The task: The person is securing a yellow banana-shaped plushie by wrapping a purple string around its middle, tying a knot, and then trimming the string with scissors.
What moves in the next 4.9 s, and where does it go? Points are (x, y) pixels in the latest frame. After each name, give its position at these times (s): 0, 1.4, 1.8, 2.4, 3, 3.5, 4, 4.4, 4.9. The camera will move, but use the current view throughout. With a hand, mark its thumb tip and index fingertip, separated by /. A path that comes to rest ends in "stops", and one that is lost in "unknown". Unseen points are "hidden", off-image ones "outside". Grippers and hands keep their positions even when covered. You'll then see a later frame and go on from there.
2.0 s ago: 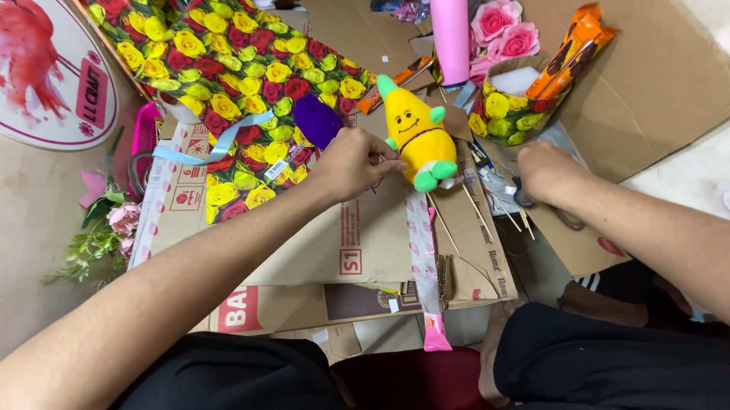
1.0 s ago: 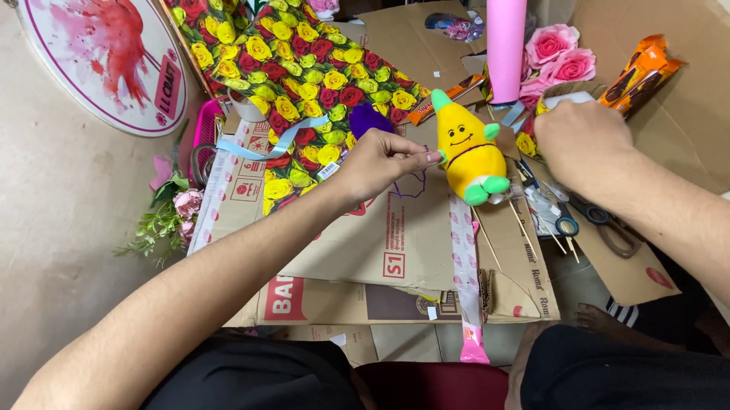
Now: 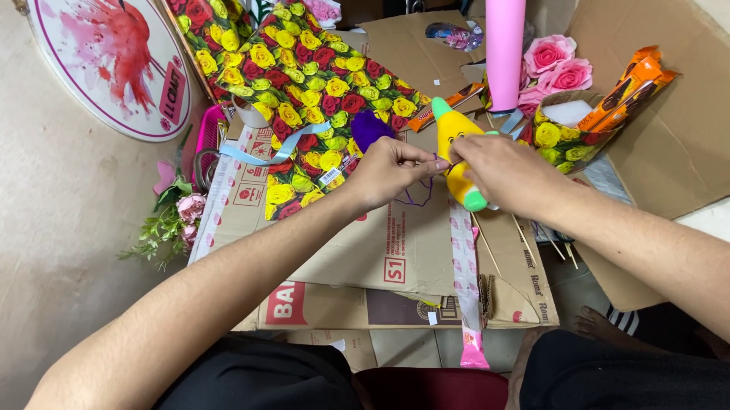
length of purple string: (447, 167) (460, 152) (469, 157) (478, 153) (466, 157) (460, 165) (460, 165) (472, 159) (474, 157)
left hand: (441, 169)/(444, 166) (415, 161)/(418, 163) (379, 161)/(377, 166) (459, 169)/(453, 161) (471, 161)/(467, 157) (463, 148)/(465, 135) (443, 140)/(449, 139) (375, 115)/(373, 132) (329, 184)/(338, 175)
right hand: (468, 175)/(458, 161) (486, 127)/(481, 126) (574, 104)/(571, 92) (524, 113)/(526, 143) (484, 131)/(493, 178) (468, 140)/(483, 181) (471, 132)/(490, 165) (532, 105)/(537, 135) (557, 124)/(558, 140)

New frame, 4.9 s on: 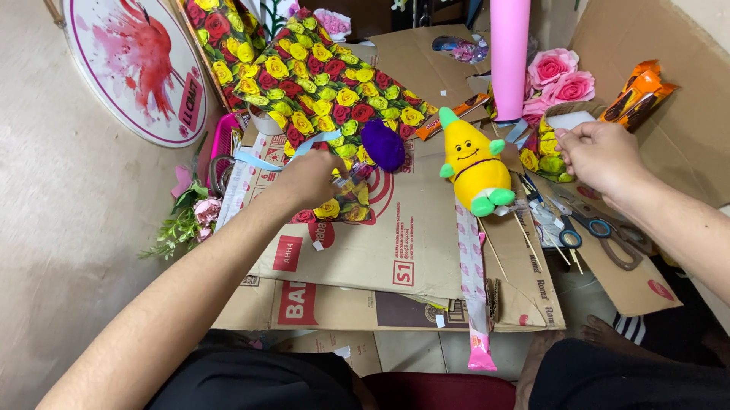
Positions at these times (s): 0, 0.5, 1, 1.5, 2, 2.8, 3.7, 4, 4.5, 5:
yellow banana plushie on wooden skewers: (476, 165) (476, 165) (476, 165) (471, 165) (473, 164) (495, 154) (488, 82) (488, 101) (487, 104) (472, 112)
length of purple string: (476, 164) (475, 169) (469, 173) (469, 173) (470, 174) (503, 153) (492, 87) (491, 110) (488, 107) (476, 119)
left hand: (335, 189)/(345, 180) (324, 190)/(327, 196) (338, 180)/(341, 182) (358, 188)/(364, 169) (465, 206)/(442, 202) (485, 162)/(469, 170) (425, 67)/(451, 105) (373, 110)/(379, 118) (374, 167)/(361, 166) (404, 155)/(393, 127)
right hand: (557, 132)/(557, 148) (581, 128)/(576, 148) (504, 159)/(510, 142) (484, 180)/(485, 178) (485, 181)/(488, 173) (482, 180)/(505, 148) (535, 103)/(512, 75) (533, 119)/(519, 94) (532, 112)/(511, 90) (521, 122)/(495, 94)

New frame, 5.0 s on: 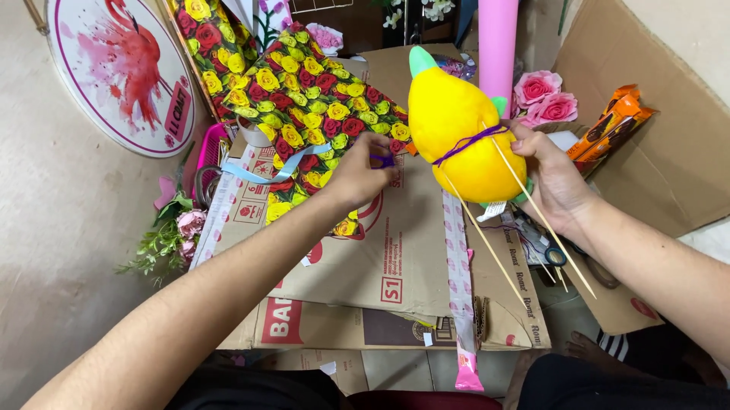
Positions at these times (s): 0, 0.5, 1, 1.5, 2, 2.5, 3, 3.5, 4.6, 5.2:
yellow banana plushie on wooden skewers: (464, 134) (460, 140) (455, 144) (434, 152) (432, 160) (466, 129) (402, 88) (407, 102) (423, 155) (429, 165)
length of purple string: (469, 142) (467, 147) (464, 151) (456, 155) (451, 160) (472, 116) (429, 74) (444, 95) (442, 164) (442, 170)
left hand: (397, 173)/(387, 145) (369, 137)/(378, 163) (435, 153)/(421, 138) (445, 166)/(437, 150) (431, 168)/(435, 157) (454, 136)/(460, 120) (424, 101)/(403, 77) (438, 118)/(399, 96) (425, 162)/(436, 145) (419, 169)/(434, 161)
right hand: (512, 146)/(487, 117) (509, 146)/(478, 130) (502, 152)/(469, 130) (483, 141)/(472, 133) (477, 145)/(466, 147) (472, 143)/(467, 149) (431, 162)/(427, 172) (424, 172)/(433, 188) (478, 163)/(477, 165) (475, 164)/(472, 165)

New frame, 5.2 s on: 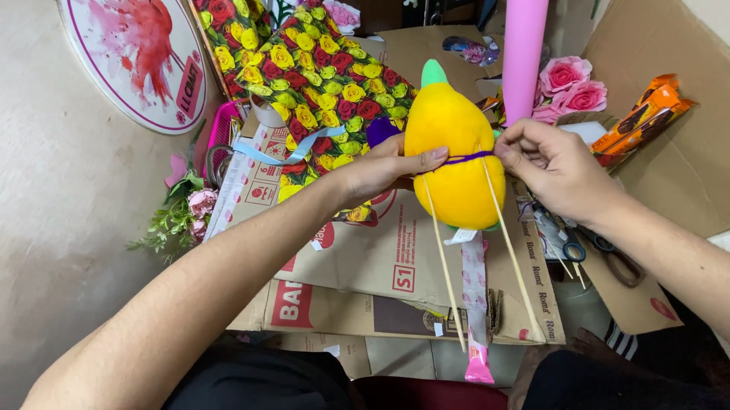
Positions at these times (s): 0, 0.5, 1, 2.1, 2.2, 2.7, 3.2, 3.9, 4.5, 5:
yellow banana plushie on wooden skewers: (452, 151) (455, 147) (461, 70) (414, 195) (412, 194) (412, 197) (414, 210) (420, 210) (420, 213) (425, 216)
length of purple string: (469, 157) (462, 139) (485, 57) (419, 188) (418, 189) (417, 193) (416, 198) (426, 197) (423, 200) (433, 199)
left hand: (443, 155)/(456, 148) (431, 144)/(455, 140) (462, 89)/(460, 74) (422, 170)/(400, 171) (415, 179)/(397, 157) (403, 192)/(406, 190) (407, 192)/(412, 185) (410, 185)/(414, 192) (414, 189)/(414, 191) (424, 194)/(427, 191)
right hand: (500, 153)/(496, 153) (494, 156)/(477, 138) (456, 149)/(450, 165) (424, 189)/(420, 189) (424, 191)/(420, 192) (421, 197)/(418, 187) (428, 201)/(424, 195) (438, 192)/(433, 193) (434, 194)/(432, 176) (437, 190)/(442, 176)

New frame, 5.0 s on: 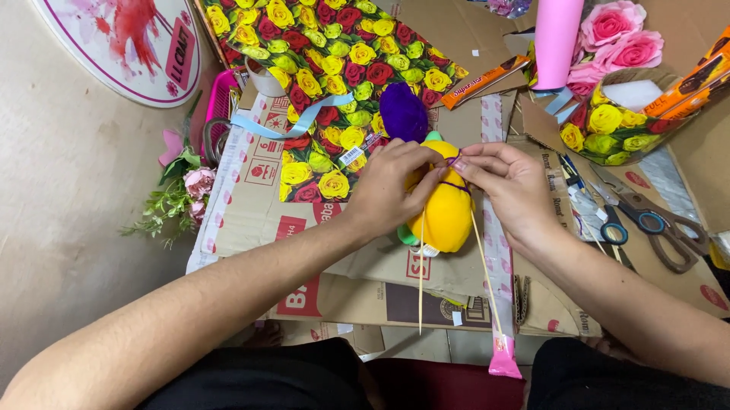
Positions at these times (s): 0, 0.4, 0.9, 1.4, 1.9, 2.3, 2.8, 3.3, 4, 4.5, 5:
length of purple string: (452, 175) (446, 179) (448, 178) (446, 182) (446, 183) (443, 182) (441, 182) (444, 188) stops
left hand: (441, 171)/(444, 167) (440, 173)/(434, 145) (440, 171)/(443, 164) (441, 175)/(442, 168) (442, 171)/(444, 166) (442, 171)/(439, 167) (440, 167)/(439, 163) (441, 172)/(440, 169) stops
right hand: (456, 165)/(462, 148) (450, 167)/(455, 148) (451, 174)/(448, 148) (455, 171)/(454, 161) (455, 181)/(461, 157) (452, 184)/(450, 172) (450, 182)/(450, 172) (450, 194)/(448, 186) (449, 184)/(446, 183) (463, 170)/(458, 169) (453, 175)/(453, 176)

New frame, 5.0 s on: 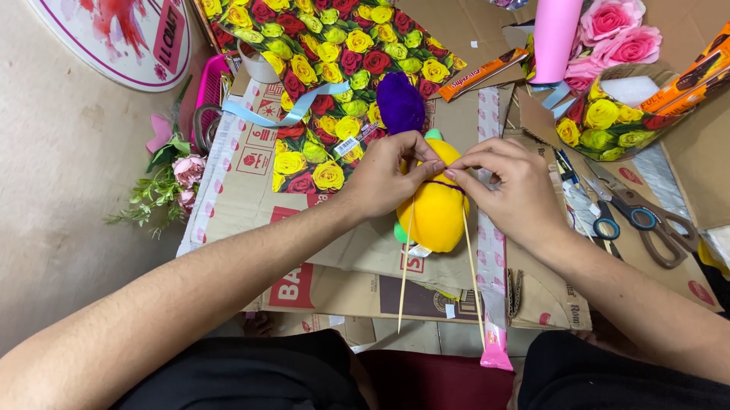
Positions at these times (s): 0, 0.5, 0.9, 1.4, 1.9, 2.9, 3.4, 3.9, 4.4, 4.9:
length of purple string: (440, 182) (437, 179) (438, 186) (438, 185) (443, 183) (451, 191) stops
left hand: (438, 164)/(437, 163) (431, 167)/(430, 163) (420, 174)/(419, 177) (417, 175)/(416, 176) (428, 170)/(429, 170) (451, 175)/(451, 170) (452, 176)/(456, 179) (457, 183)/(461, 185) (452, 175)/(458, 175) (451, 174)/(456, 175)
right hand: (454, 167)/(454, 169) (463, 177)/(456, 181) (465, 186)/(457, 195) (468, 184)/(460, 192) (468, 188)/(469, 193) (468, 175)/(467, 177) (459, 186)/(461, 177) (461, 164)/(461, 164) (454, 188)/(449, 179) (450, 190)/(450, 186)

